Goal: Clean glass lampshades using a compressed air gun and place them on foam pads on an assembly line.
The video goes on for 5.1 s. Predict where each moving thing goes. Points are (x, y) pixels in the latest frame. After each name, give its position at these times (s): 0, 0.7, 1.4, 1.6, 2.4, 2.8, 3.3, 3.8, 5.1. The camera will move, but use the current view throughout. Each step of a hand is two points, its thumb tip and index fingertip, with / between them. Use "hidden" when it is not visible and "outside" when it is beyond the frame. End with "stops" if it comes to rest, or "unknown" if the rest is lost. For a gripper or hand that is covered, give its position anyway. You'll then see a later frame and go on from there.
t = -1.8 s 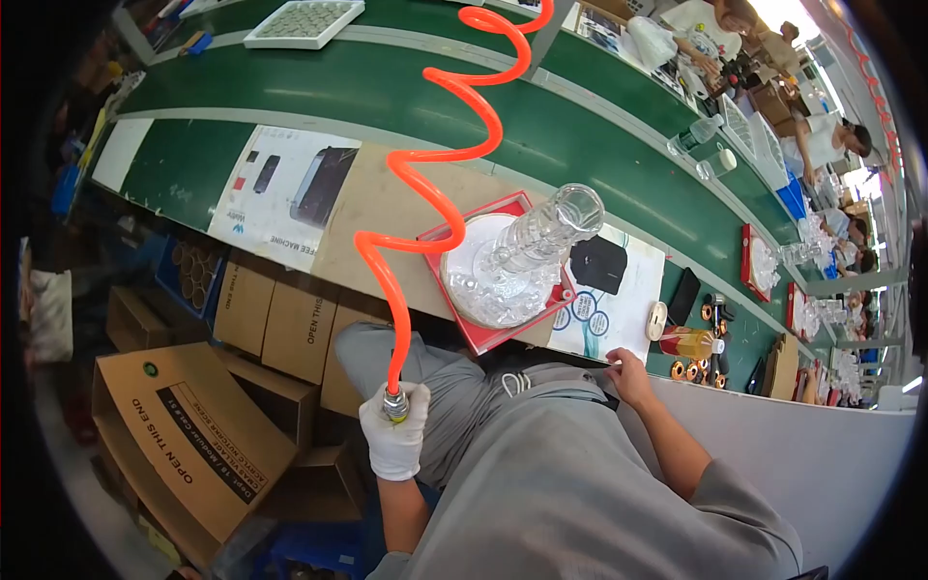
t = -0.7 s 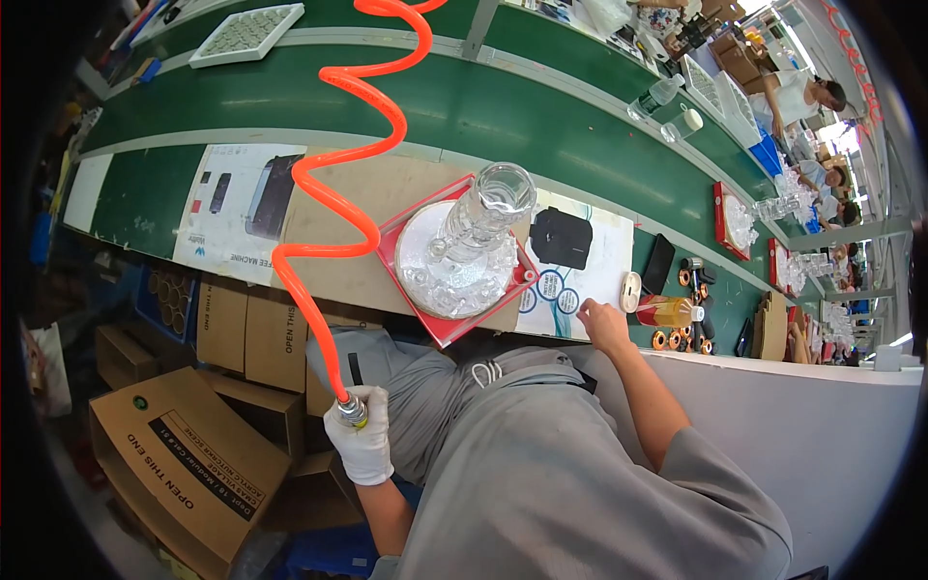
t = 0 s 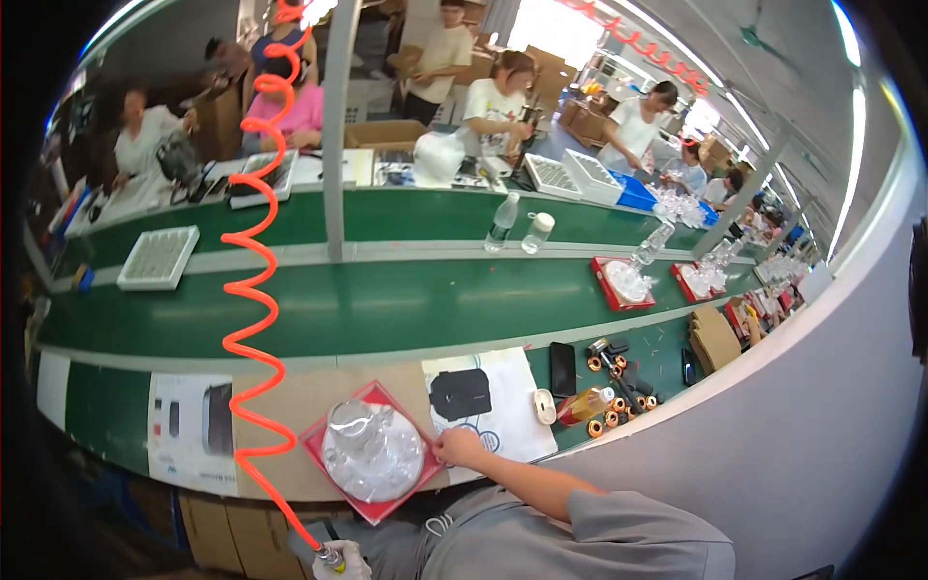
yellow air gun on orange coiled hose: (334, 561) (427, 478) (387, 398) (387, 404) (379, 397) (396, 380) (457, 427) (424, 465) (365, 373)
left hand: (350, 543)/(344, 539) (430, 479)/(407, 436) (398, 407)/(383, 389) (392, 408)/(361, 390) (392, 410)/(352, 394) (388, 451)/(403, 434) (353, 491)/(326, 484) (369, 503)/(339, 487) (354, 512)/(329, 485)
right hand: (436, 451)/(442, 454) (430, 525)/(386, 491) (383, 408)/(392, 387) (385, 414)/(390, 388) (391, 427)/(392, 393) (399, 395)/(407, 383) (441, 407)/(437, 412) (401, 454)/(400, 460) (345, 357)/(345, 365)

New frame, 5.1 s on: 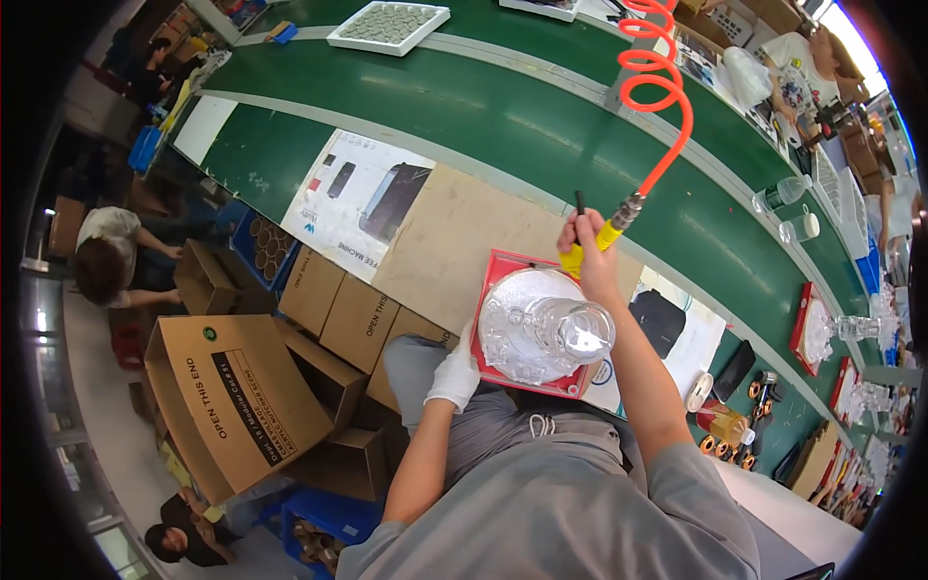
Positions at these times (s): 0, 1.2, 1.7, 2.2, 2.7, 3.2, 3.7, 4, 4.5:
yellow air gun on orange coiled hose: (593, 245) (628, 369) (654, 360) (651, 341) (609, 347) (605, 329) (607, 324) (611, 325) (626, 319)
glass lamp on red box base: (539, 325) (534, 318) (531, 317) (566, 341) (532, 315) (512, 305) (505, 304) (500, 301) (500, 296)
left hand: (472, 358)/(467, 319) (471, 357)/(459, 329) (462, 363)/(445, 334) (587, 317)/(550, 251) (383, 258)/(363, 248) (353, 270)/(338, 262) (350, 274)/(345, 270) (349, 274)/(339, 269) (352, 272)/(338, 266)
right hand: (583, 216)/(577, 223) (618, 344)/(610, 343) (644, 335)/(634, 334) (638, 332)/(642, 323) (588, 359)/(590, 355) (579, 334)/(578, 339) (582, 328)/(578, 331) (587, 326)/(585, 324) (607, 317)/(601, 322)

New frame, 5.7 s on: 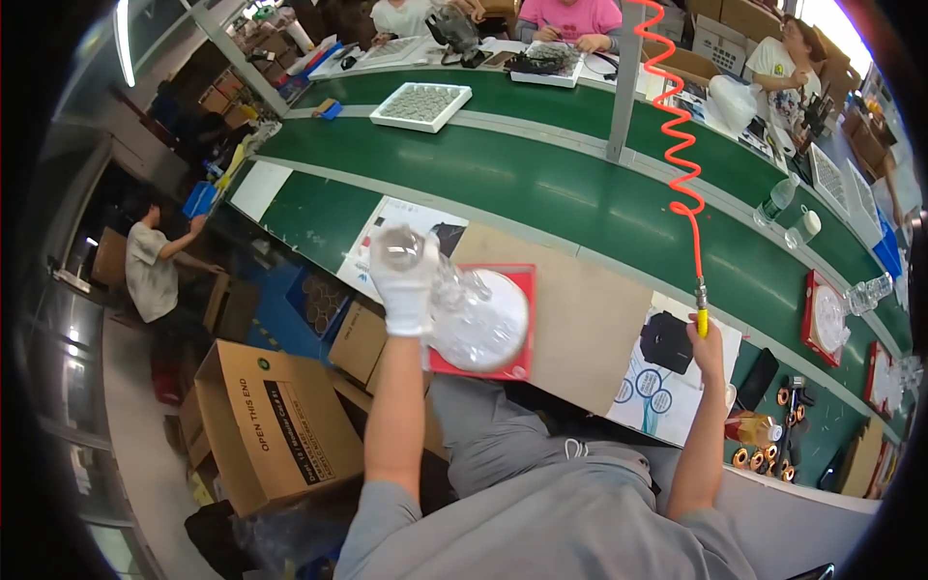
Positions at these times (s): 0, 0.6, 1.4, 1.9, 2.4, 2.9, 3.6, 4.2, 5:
yellow air gun on orange coiled hose: (702, 322) (674, 340) (677, 343) (665, 341) (671, 350) (613, 352) (584, 376) (571, 370) (559, 365)
glass lamp on red box base: (468, 312) (432, 284) (432, 284) (425, 282) (364, 245) stops
left hand: (427, 237)/(402, 225) (399, 281)/(386, 266) (519, 370)/(517, 366) (502, 340)/(497, 307) (461, 281)/(439, 261) (546, 399)/(535, 368) (599, 353)/(593, 325) (596, 354)/(596, 364) (585, 356)/(586, 366)
right hand: (689, 323)/(690, 316) (658, 342)/(657, 337) (657, 345)/(656, 339) (649, 345)/(646, 341) (655, 352)/(668, 331) (597, 342)/(617, 313) (562, 377)/(570, 350) (544, 380)/(543, 358) (548, 375)/(548, 361)

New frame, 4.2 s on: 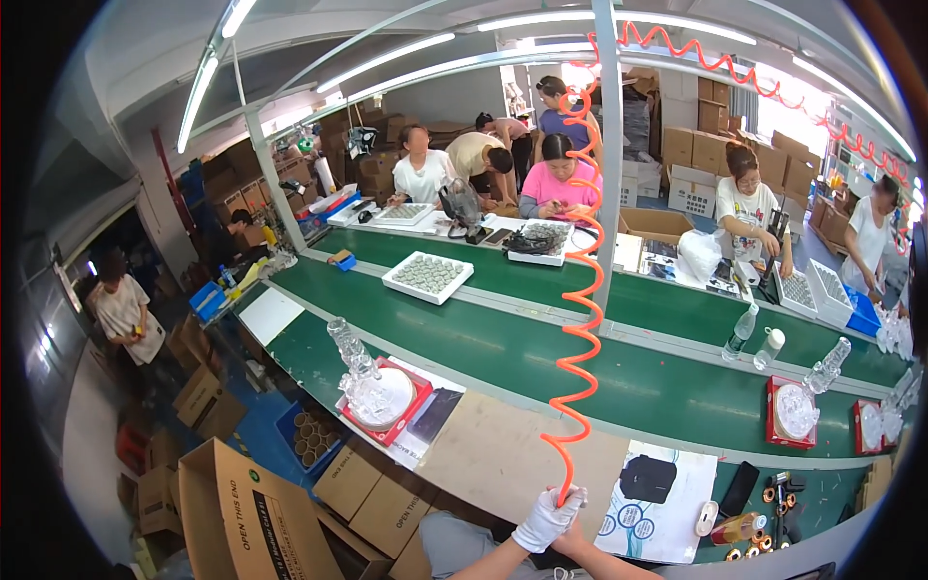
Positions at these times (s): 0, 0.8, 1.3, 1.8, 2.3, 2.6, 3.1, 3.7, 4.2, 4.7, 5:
yellow air gun on orange coiled hose: (560, 510) (549, 508) (557, 505) (563, 505) (561, 504) (556, 508) (494, 492) (477, 470) (476, 471) (483, 464) (482, 459)
left hand: (581, 493)/(581, 502) (572, 496)/(572, 504) (581, 494)/(581, 499) (587, 497)/(585, 503) (585, 494)/(584, 500) (583, 498)/(581, 505) (493, 463)/(500, 477) (471, 429)/(476, 445) (471, 431)/(474, 448) (498, 454)/(494, 467) (497, 450)/(493, 463)
right hand: (535, 522)/(534, 504) (538, 520)/(538, 509) (532, 519)/(531, 506) (554, 520)/(555, 507) (534, 519)/(532, 506) (534, 522)/(543, 507) (640, 495)/(630, 485) unknown

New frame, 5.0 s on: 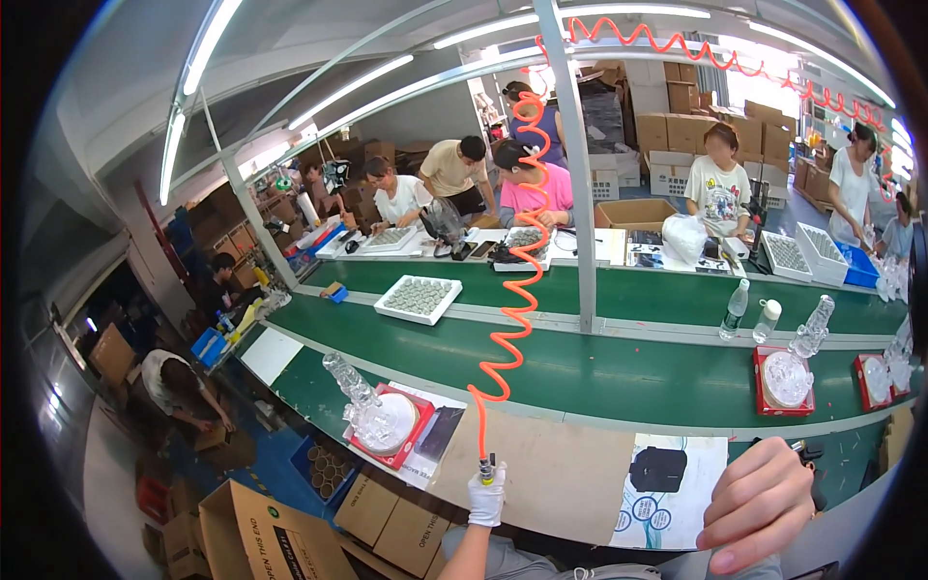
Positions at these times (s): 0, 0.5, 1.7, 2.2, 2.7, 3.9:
yellow air gun on orange coiled hose: (487, 474) (461, 482) (474, 477) (473, 476) hidden (473, 476)
left hand: (501, 463)/(498, 476) (473, 469)/(474, 482) (490, 468)/(489, 478) (488, 466)/(487, 479) unknown
right hand: (713, 571)/(708, 562) (593, 502)/(602, 515) unknown

